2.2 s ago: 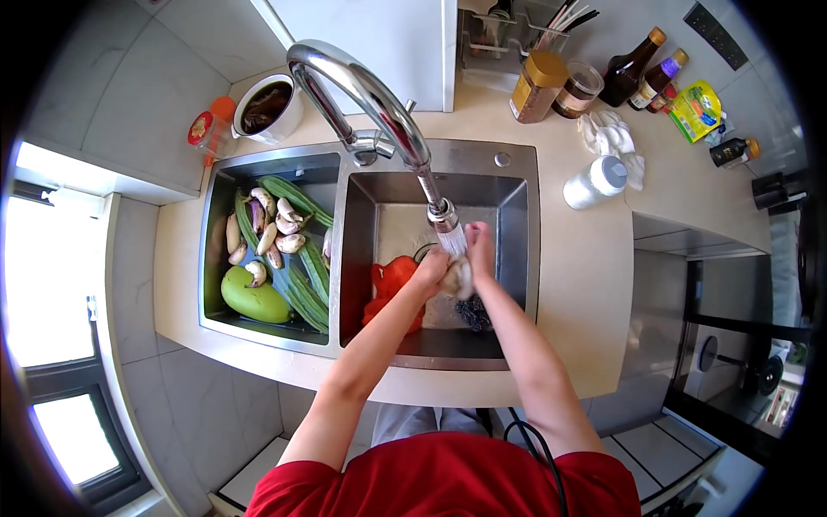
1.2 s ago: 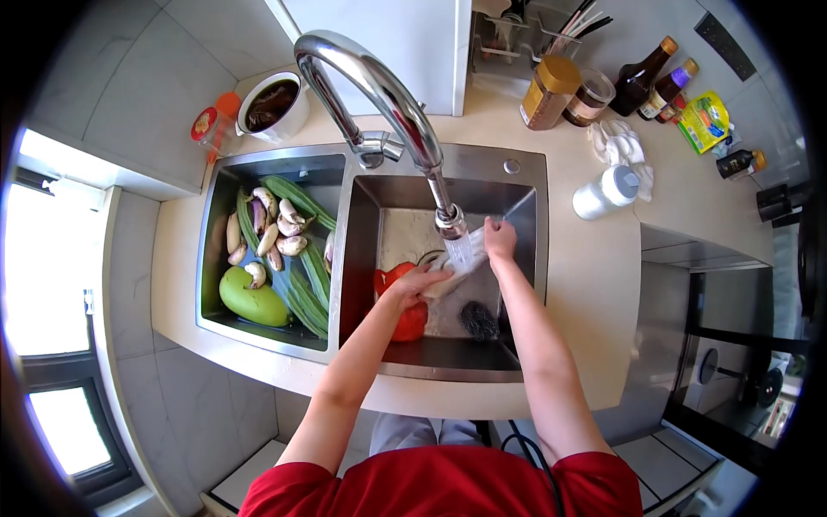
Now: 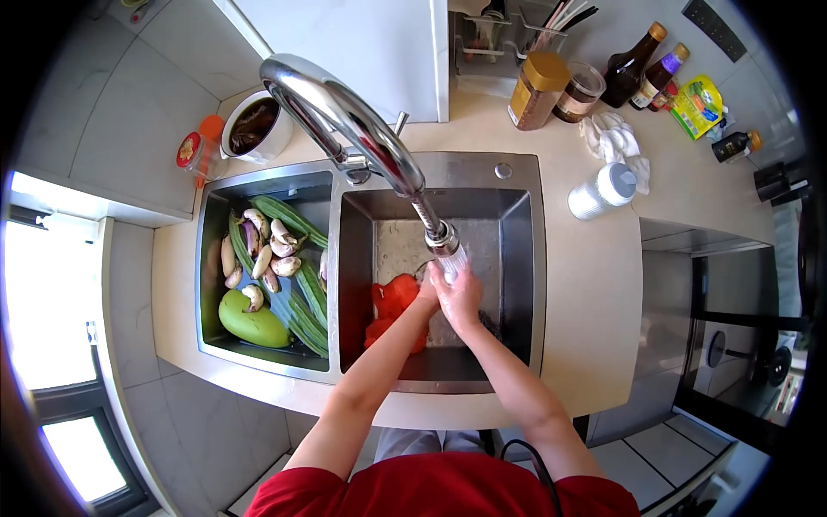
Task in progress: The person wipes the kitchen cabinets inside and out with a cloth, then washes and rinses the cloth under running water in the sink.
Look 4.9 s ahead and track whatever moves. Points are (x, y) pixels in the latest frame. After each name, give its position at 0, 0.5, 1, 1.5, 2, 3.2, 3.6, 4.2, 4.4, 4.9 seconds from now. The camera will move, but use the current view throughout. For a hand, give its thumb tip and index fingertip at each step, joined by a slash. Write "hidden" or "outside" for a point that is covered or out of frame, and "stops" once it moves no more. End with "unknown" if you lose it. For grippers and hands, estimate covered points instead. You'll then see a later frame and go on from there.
white cloth: (447, 271) (457, 273) (446, 271) (467, 278) (457, 288) (456, 283) (453, 290) (464, 274) (450, 280) (460, 289)
left hand: (453, 264)/(459, 265) (452, 275)/(448, 267) (435, 262)/(451, 263) (459, 266)/(464, 257) (451, 266)/(459, 266) (443, 281)/(449, 279) (457, 283)/(456, 275) (449, 270)/(447, 250) (434, 301)/(433, 278) (444, 273)/(455, 279)
right hand: (432, 266)/(454, 263) (458, 242)/(472, 240) (429, 269)/(454, 251) (483, 237)/(476, 245) (466, 247)/(468, 255) (476, 252)/(474, 245) (477, 257)/(470, 261) (475, 245)/(478, 229) (476, 287)/(484, 279) (473, 249)/(482, 246)

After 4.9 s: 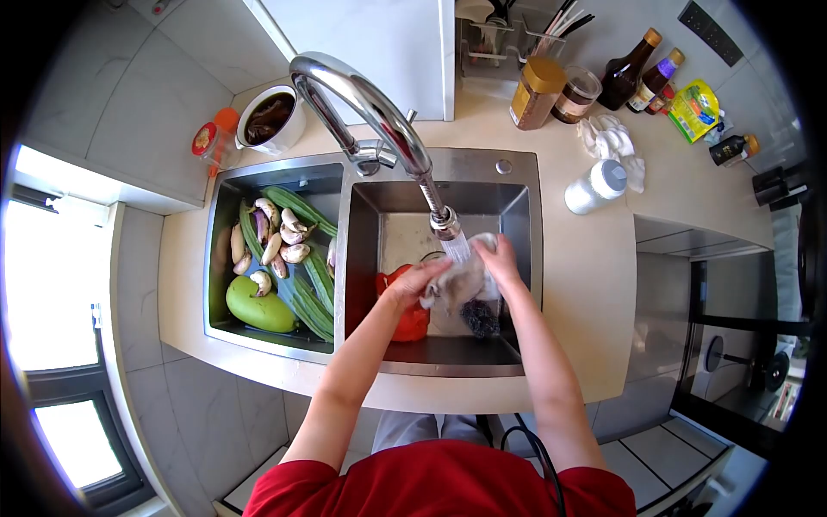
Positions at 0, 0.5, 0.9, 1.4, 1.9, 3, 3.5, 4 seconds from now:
white cloth: (461, 277) (446, 271) (448, 269) (452, 286) (458, 272) stops
left hand: (447, 260)/(457, 266) (440, 244)/(451, 248) (447, 251)/(457, 252) (443, 245)/(455, 250) (445, 268)/(449, 261) (443, 251)/(453, 256) (456, 263)/(462, 262) (446, 263)/(458, 259)
right hand: (474, 239)/(483, 237) (454, 255)/(461, 257) (447, 257)/(458, 259) (451, 252)/(459, 254) (465, 252)/(459, 253) (468, 246)/(472, 250) (463, 245)/(468, 244) (475, 237)/(466, 241)

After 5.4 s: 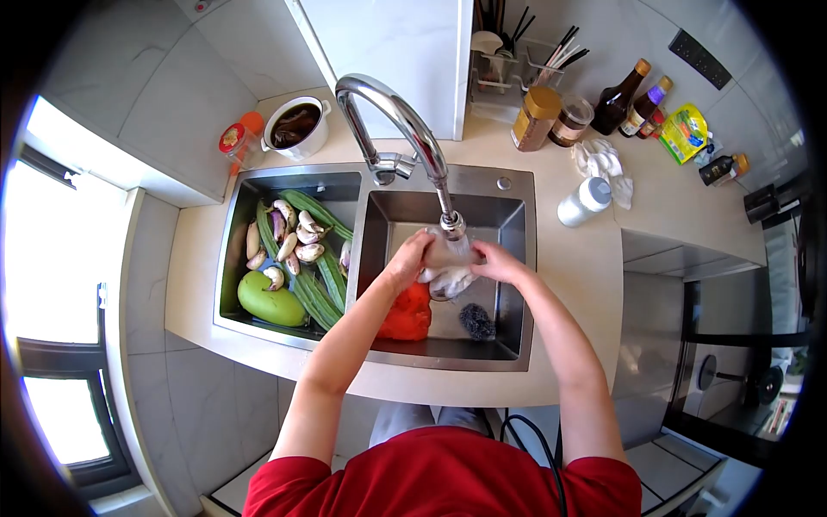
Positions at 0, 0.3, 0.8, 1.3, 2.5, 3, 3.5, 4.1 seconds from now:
left hand: (430, 233)/(441, 234) (437, 262)/(437, 264) (450, 260)/(452, 258) (441, 237)/(454, 241) (451, 249)/(471, 259) (448, 251)/(450, 245) (446, 232)/(468, 231) (469, 238)/(468, 236)
right hand: (463, 270)/(469, 256) (462, 266)/(463, 260) (479, 253)/(476, 249) (458, 258)/(455, 243) (486, 226)/(480, 230) (491, 244)/(487, 246) (458, 266)/(435, 271) (442, 279)/(447, 276)

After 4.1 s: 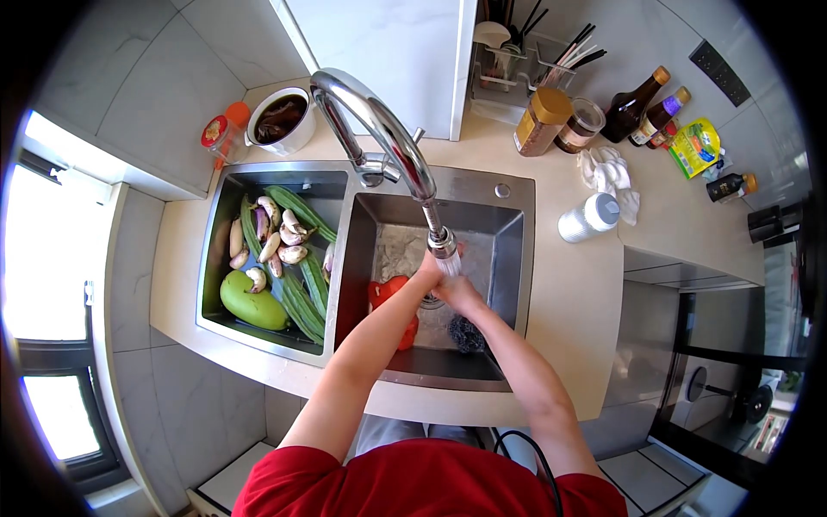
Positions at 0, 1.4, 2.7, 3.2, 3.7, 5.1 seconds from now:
white cloth: (447, 271) (425, 268) (422, 278) (433, 297) (447, 289) (399, 319)
left hand: (461, 248)/(460, 244) (419, 252)/(422, 242) (403, 257)/(426, 255) (419, 270)/(439, 269) (462, 271)/(465, 269) (391, 329)/(406, 303)
right hand: (430, 290)/(436, 286) (444, 281)/(445, 268) (443, 182)/(439, 177) (444, 297)/(419, 303) (431, 305)/(437, 308) (412, 324)/(417, 317)

